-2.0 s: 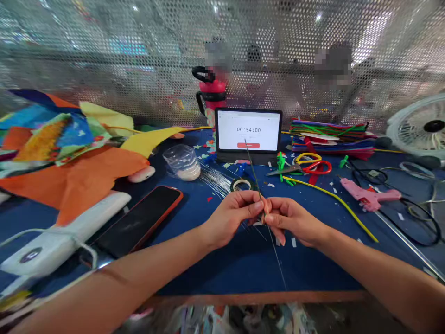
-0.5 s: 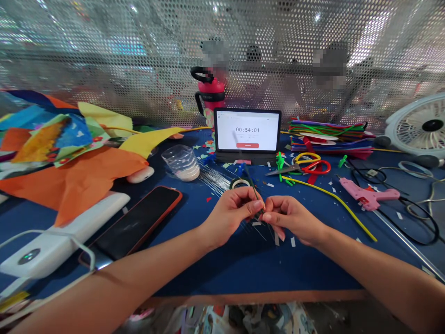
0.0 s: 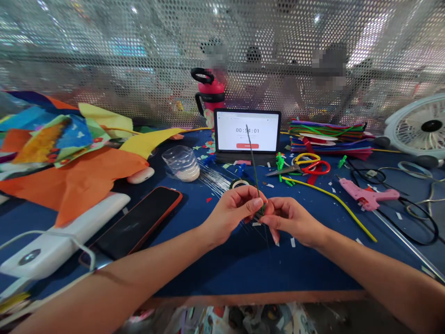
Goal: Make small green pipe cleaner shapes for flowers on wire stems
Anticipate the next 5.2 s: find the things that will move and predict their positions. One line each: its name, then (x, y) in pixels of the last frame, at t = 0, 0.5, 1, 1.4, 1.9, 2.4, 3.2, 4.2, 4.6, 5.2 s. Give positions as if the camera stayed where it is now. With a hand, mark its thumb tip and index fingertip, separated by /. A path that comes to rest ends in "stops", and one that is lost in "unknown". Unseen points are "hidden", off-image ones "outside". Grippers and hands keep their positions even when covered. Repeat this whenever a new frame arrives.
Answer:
wire stem wrapped in green tape: (259, 194) (255, 199) (259, 192) (260, 194) (254, 191) (257, 191) (258, 189) (257, 188) (260, 180) (257, 190)
left hand: (265, 200)/(263, 206) (263, 200)/(260, 210) (272, 213)/(257, 213) (268, 205)/(259, 214) (265, 204)/(266, 213) (267, 207)/(263, 215) (267, 208)/(264, 218) (268, 206)/(264, 218) (268, 206)/(265, 211) (266, 208)/(264, 217)

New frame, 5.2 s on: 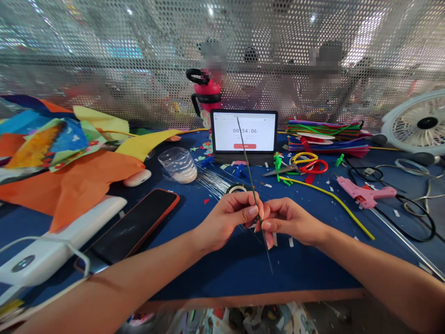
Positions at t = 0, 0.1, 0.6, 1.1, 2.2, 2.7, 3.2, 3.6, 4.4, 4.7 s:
wire stem wrapped in green tape: (254, 191) (253, 191) (256, 183) (262, 182) (252, 181) (259, 176) (250, 180) (254, 172) (257, 172) (247, 181)
right hand: (261, 226)/(263, 229) (262, 224)/(267, 227) (259, 226)/(267, 225) (258, 222)/(270, 223) (260, 220)/(262, 222) (256, 227)/(271, 223) (261, 223)/(261, 227) (257, 216)/(268, 221) (256, 221)/(270, 222) (260, 217)/(263, 223)

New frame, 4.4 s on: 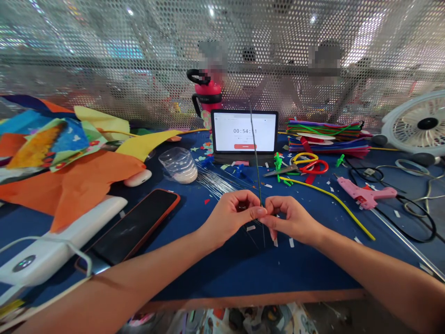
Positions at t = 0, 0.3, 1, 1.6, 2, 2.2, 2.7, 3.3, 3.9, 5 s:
wire stem wrapped in green tape: (258, 173) (248, 181) (241, 174) (252, 174) (252, 173) (246, 175) (250, 169) (255, 169) (243, 171) (246, 169)
left hand: (270, 212)/(258, 212) (263, 204)/(260, 213) (264, 206)/(259, 212) (268, 211)/(254, 215) (266, 206)/(256, 213) (263, 205)/(259, 214) (268, 208)/(260, 211) (266, 206)/(265, 211) (263, 206)/(263, 216) (269, 213)/(260, 213)

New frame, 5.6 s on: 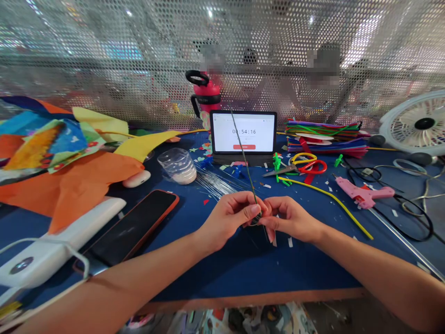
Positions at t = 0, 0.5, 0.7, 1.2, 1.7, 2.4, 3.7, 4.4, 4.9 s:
wire stem wrapped in green tape: (246, 167) (244, 168) (244, 168) (251, 162) (251, 150) (246, 153) (233, 159) (230, 160) (241, 153)
roll of dark green floral tape: hidden hidden (251, 225) (251, 224) (254, 227) (253, 230) (255, 240) (253, 240) (254, 237)
left hand: (264, 208)/(265, 213) (263, 214)/(261, 223) (260, 210)/(261, 218) (265, 208)/(260, 217) (265, 210)/(261, 209) (265, 210)/(265, 214) (261, 212)/(261, 221) (262, 212)/(260, 220) (265, 208)/(256, 213)
right hand: (261, 222)/(268, 226) (262, 228)/(259, 231) (261, 227)/(264, 231) (259, 224)/(264, 227) (260, 222)/(269, 224) (260, 224)/(270, 225) (263, 226)/(262, 230) (263, 226)/(264, 235) (260, 221)/(265, 227)

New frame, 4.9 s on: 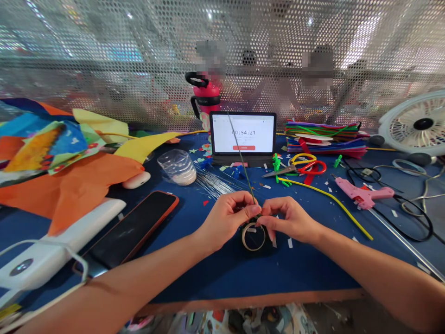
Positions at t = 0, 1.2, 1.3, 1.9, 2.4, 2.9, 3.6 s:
wire stem wrapped in green tape: (241, 154) (233, 156) (240, 151) (232, 159) (227, 157) (230, 157) (238, 147)
left hand: (264, 208)/(256, 214) (263, 208)/(263, 213) (266, 212)/(261, 212) (263, 212)/(263, 220) (263, 209)/(258, 217) (263, 209)/(262, 220) (261, 204)/(256, 211)
right hand: (259, 222)/(265, 228) (262, 222)/(268, 227) (261, 219)/(269, 224) (263, 223)/(264, 232) (260, 218)/(264, 226) (262, 222)/(263, 232) (263, 205)/(255, 222)

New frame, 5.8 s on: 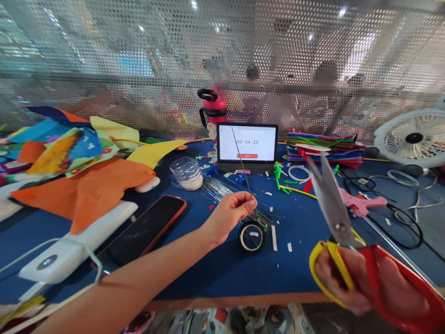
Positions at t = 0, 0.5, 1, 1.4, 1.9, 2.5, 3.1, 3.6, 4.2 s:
wire stem wrapped in green tape: (239, 154) (237, 152) (233, 151) (231, 150) (229, 154) (225, 153) (219, 143) (226, 147) (223, 149)
scissors with red and yellow handles: (348, 243) (318, 282) (297, 264) (295, 261) (295, 266) (296, 267) (298, 266) (310, 201) (316, 204)
left hand: (260, 200)/(254, 209) (257, 199)/(253, 206) (259, 202)/(252, 210) (259, 206)/(255, 212) (261, 210)/(257, 214) (262, 212)/(258, 214) (261, 212)/(260, 211) (258, 203)/(252, 209) (257, 204)/(252, 208)
right hand: (388, 254)/(334, 282) (358, 272)/outside (327, 249)/(304, 314) (327, 250)/(306, 312) (319, 281)/(306, 316) (324, 278)/(311, 316) (327, 273)/(313, 312) (309, 251)/(314, 244) (261, 221)/(275, 200)

